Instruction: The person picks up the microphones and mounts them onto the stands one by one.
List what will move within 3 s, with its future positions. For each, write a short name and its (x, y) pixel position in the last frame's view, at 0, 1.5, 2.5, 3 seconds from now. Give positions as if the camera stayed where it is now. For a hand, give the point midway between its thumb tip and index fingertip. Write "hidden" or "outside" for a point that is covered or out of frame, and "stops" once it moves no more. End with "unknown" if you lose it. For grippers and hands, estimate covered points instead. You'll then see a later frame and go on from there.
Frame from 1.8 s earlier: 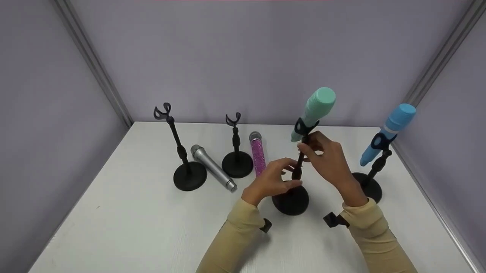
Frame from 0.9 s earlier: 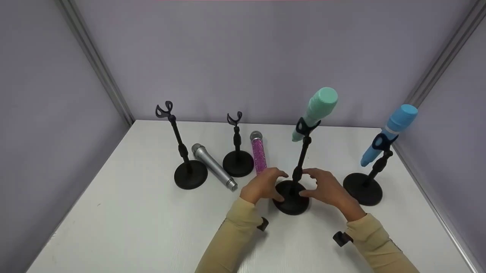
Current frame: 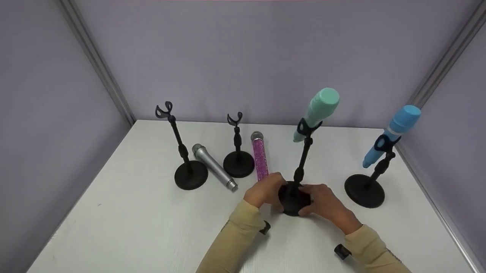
black microphone stand: (298, 177) (319, 146) stops
mint green microphone: (317, 113) (341, 86) stops
left hand: (283, 202) (302, 171) (269, 174) (239, 169)
right hand: (299, 201) (316, 171) (311, 173) (296, 167)

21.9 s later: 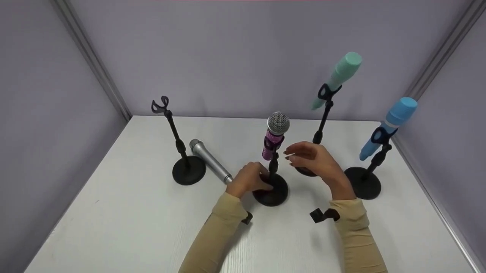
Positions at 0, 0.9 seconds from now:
right hand: (288, 155) (278, 164)

